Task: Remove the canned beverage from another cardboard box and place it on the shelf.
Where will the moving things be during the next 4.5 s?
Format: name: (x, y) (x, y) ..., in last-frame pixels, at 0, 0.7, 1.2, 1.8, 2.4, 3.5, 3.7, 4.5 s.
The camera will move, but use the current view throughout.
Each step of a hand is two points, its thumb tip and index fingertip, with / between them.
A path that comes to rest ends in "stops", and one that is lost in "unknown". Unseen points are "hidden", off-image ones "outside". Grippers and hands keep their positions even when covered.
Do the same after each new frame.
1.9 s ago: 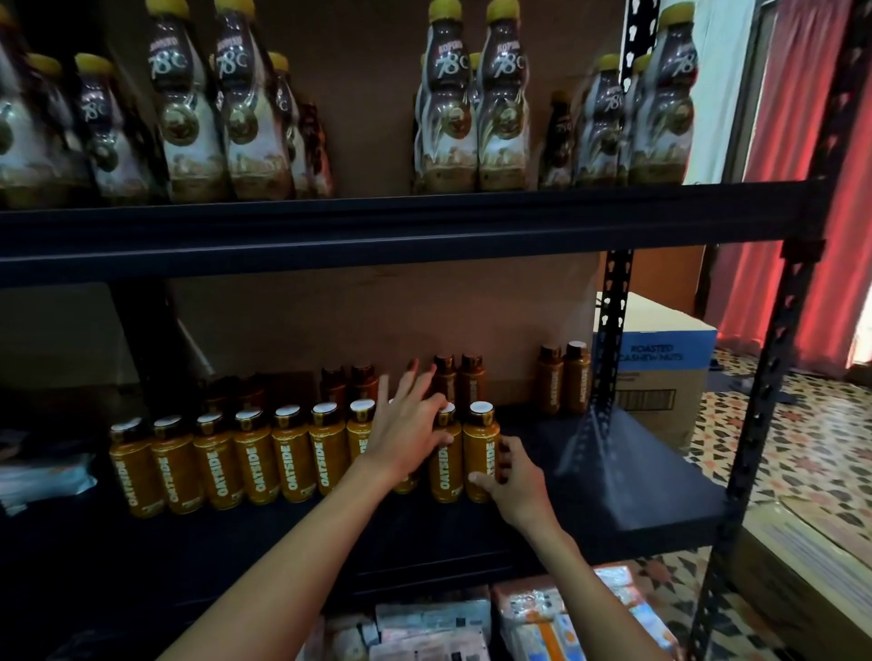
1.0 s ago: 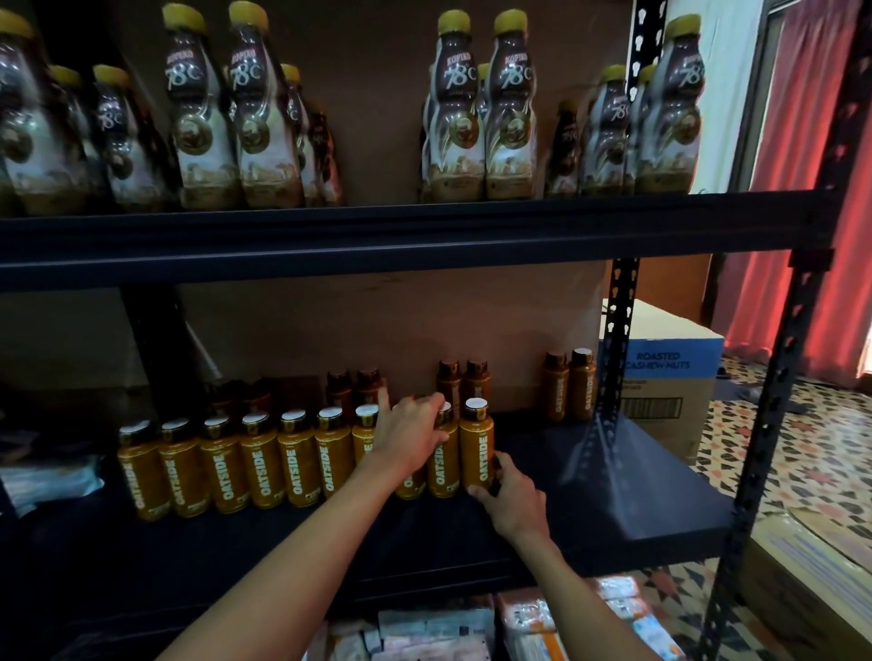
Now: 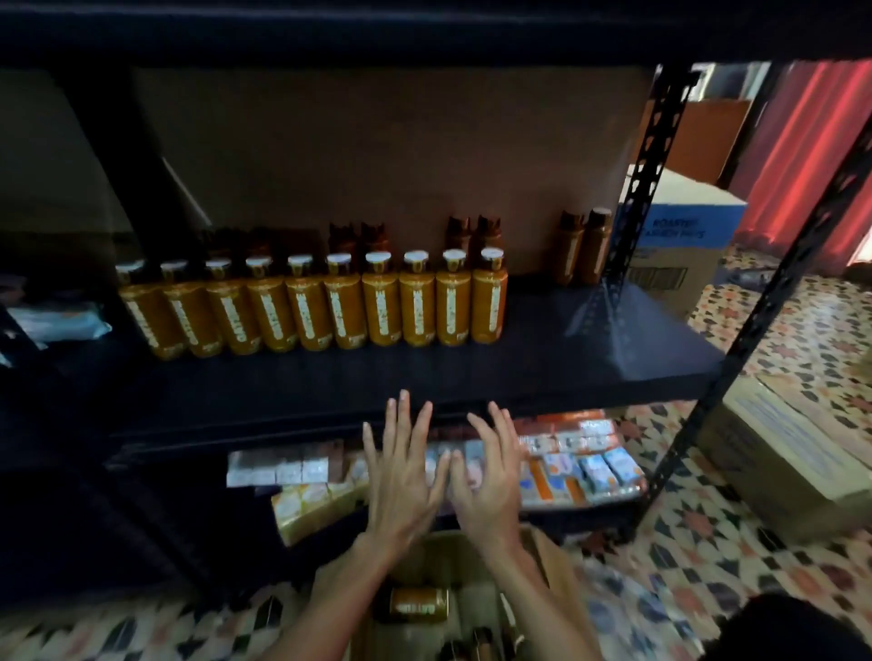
amber Oatside bottle: (416, 602) (416, 602) (416, 598) (429, 606) (428, 658) outside (424, 633) (407, 447)
amber Oatside bottle: (452, 650) (452, 650) (450, 643) (452, 650) (457, 655) outside (456, 627) (451, 461)
left hand: (445, 451)/(425, 403) (407, 631)/(409, 625) (399, 624)/(388, 586) (410, 638)/(406, 606) outside/(425, 655) outside (430, 634)/(433, 607) (426, 412)/(419, 380)
right hand: (456, 449)/(468, 416) (476, 647)/(464, 648) outside/(446, 634) outside/(457, 645) outside outside/(450, 653) (457, 638)/(443, 600) (453, 431)/(443, 374)

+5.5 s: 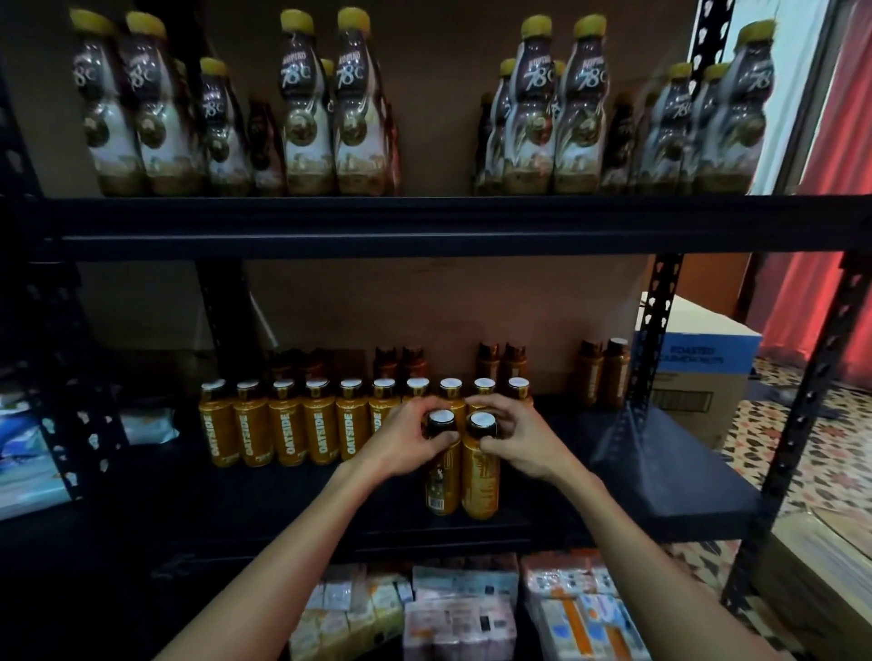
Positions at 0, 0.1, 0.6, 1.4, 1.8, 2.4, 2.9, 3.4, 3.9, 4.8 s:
amber Oatside bottle: (441, 466) (442, 465) (442, 466) (440, 465) (445, 464) (446, 465) (445, 465) (444, 464) (446, 463) (550, 453)
amber Oatside bottle: (480, 469) (481, 468) (482, 469) (481, 469) (482, 467) (485, 463) (483, 462) (483, 463) (485, 463) (585, 455)
left hand: (461, 435)/(452, 400) (458, 438)/(453, 394) (457, 427)/(460, 396) (447, 433)/(454, 392) (451, 437)/(456, 398) (451, 437)/(457, 403) (450, 438)/(455, 404) (450, 438)/(456, 403) (454, 435)/(458, 401) (567, 427)/(565, 397)
right hand: (482, 449)/(465, 405) (476, 445)/(468, 400) (472, 431)/(470, 415) (471, 430)/(470, 416) (474, 429)/(469, 413) (486, 422)/(473, 401) (493, 419)/(472, 407) (482, 425)/(472, 408) (477, 440)/(479, 411) (585, 432)/(583, 399)

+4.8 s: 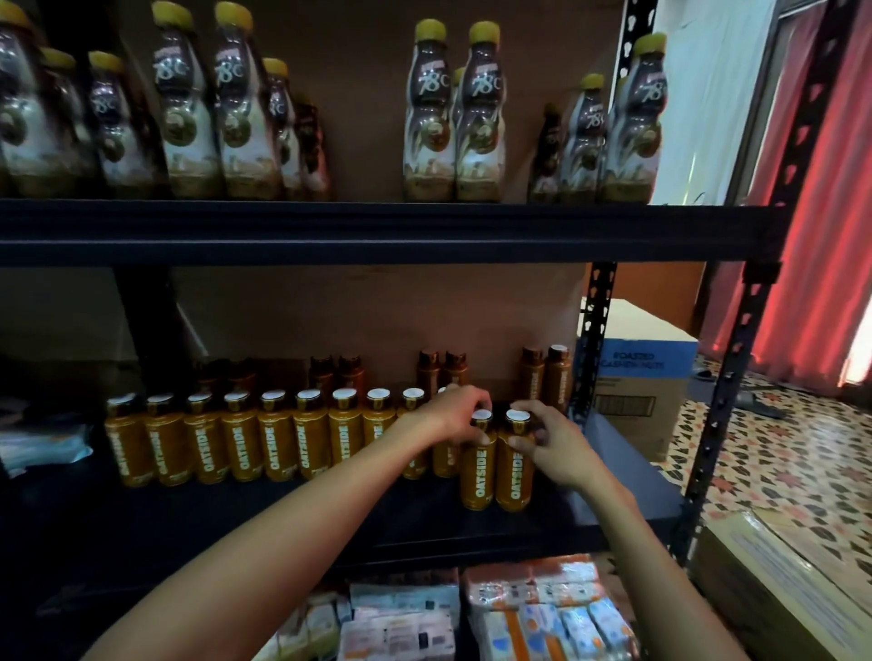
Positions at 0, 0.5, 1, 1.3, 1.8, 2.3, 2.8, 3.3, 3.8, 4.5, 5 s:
amber Oatside bottle: (477, 465) (485, 446) (479, 438) (480, 437) (487, 436) stops
amber Oatside bottle: (515, 465) (520, 444) (512, 435) stops
left hand: (488, 438)/(490, 407) (496, 417)/(501, 388) (489, 411)/(493, 378) (489, 411)/(491, 373) (462, 449)/(456, 408) (369, 622)/(372, 572) outside outside outside outside outside
right hand: (509, 442)/(508, 408) (515, 422)/(524, 385) (508, 415)/(516, 385) (507, 414)/(518, 383) (474, 445)/(502, 408) (385, 613)/(408, 561) outside outside outside outside outside

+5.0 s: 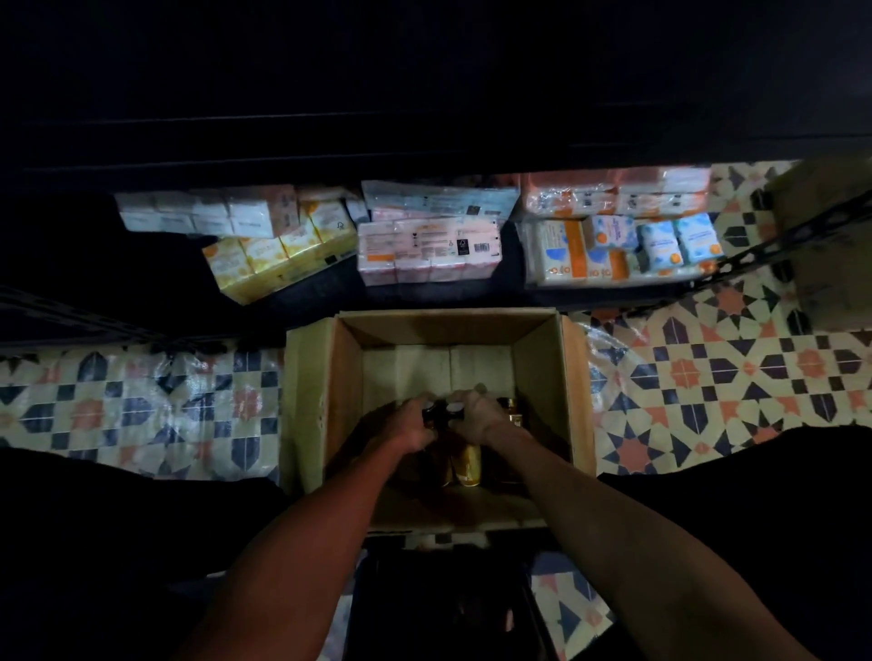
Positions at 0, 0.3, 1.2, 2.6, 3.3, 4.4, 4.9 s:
amber Oatside bottle: (439, 447) (433, 462) (429, 485) hidden hidden hidden hidden
amber Oatside bottle: (465, 450) (467, 460) (492, 456) outside outside outside outside
left hand: (435, 437)/(437, 403) (439, 457)/(438, 434) (453, 409)/(458, 369) unknown
right hand: (450, 425)/(444, 401) (460, 451)/(456, 432) (490, 438)/(484, 399) unknown

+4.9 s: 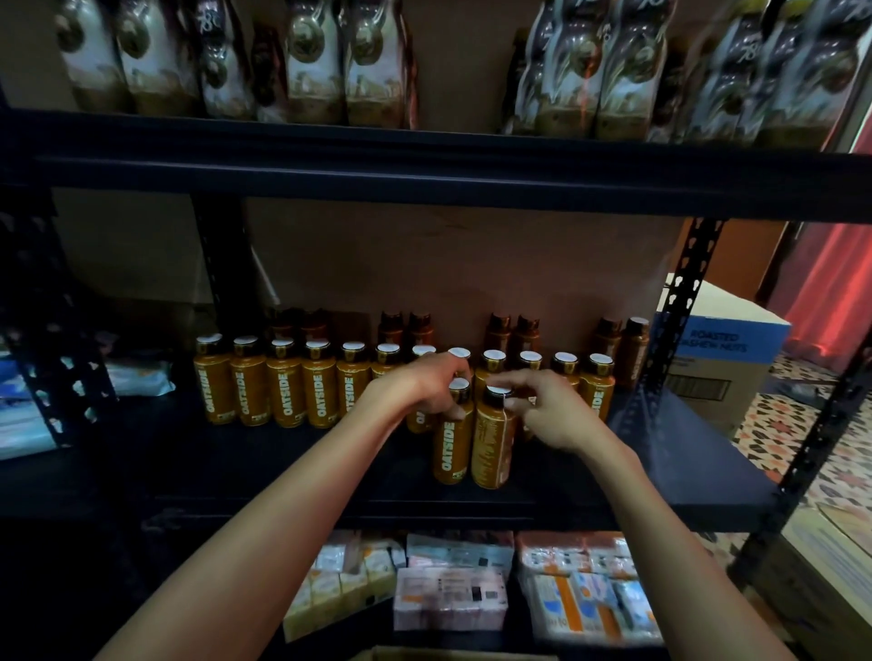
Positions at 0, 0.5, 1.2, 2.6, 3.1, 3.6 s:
amber Oatside bottle: (452, 436) (453, 435) (454, 435) (650, 421) (636, 408) (637, 405)
amber Oatside bottle: (493, 440) (493, 438) (494, 438) (685, 422) (664, 406) (667, 402)
left hand: (461, 413)/(470, 375) (461, 413)/(470, 377) (465, 409)/(469, 374) (675, 398)/(669, 362) (655, 386)/(646, 352) (658, 383)/(646, 340)
right hand: (503, 402)/(485, 376) (489, 404)/(490, 367) (481, 432)/(495, 390) (686, 415)/(698, 398) (670, 401)/(676, 382) (665, 400)/(695, 371)

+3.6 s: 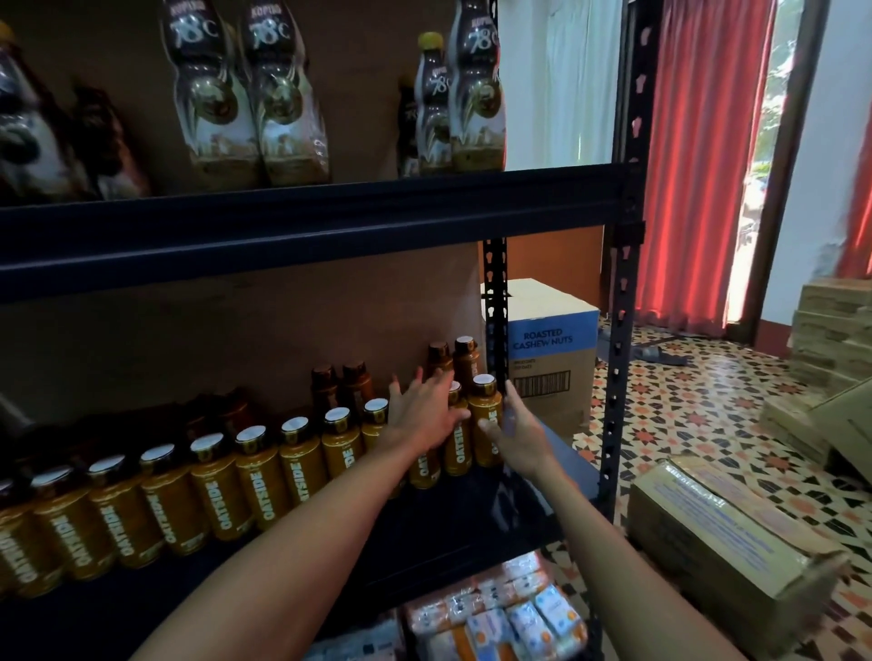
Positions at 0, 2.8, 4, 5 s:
amber Oatside bottle: (456, 435) hidden (438, 436) (438, 436)
amber Oatside bottle: (486, 423) hidden (466, 433) (466, 433)
amber Oatside bottle: hidden outside outside (264, 546)
left hand: (469, 407)/(453, 365) outside outside (222, 487)/(239, 483)
right hand: (482, 422)/(506, 383) outside outside (242, 505)/(249, 469)

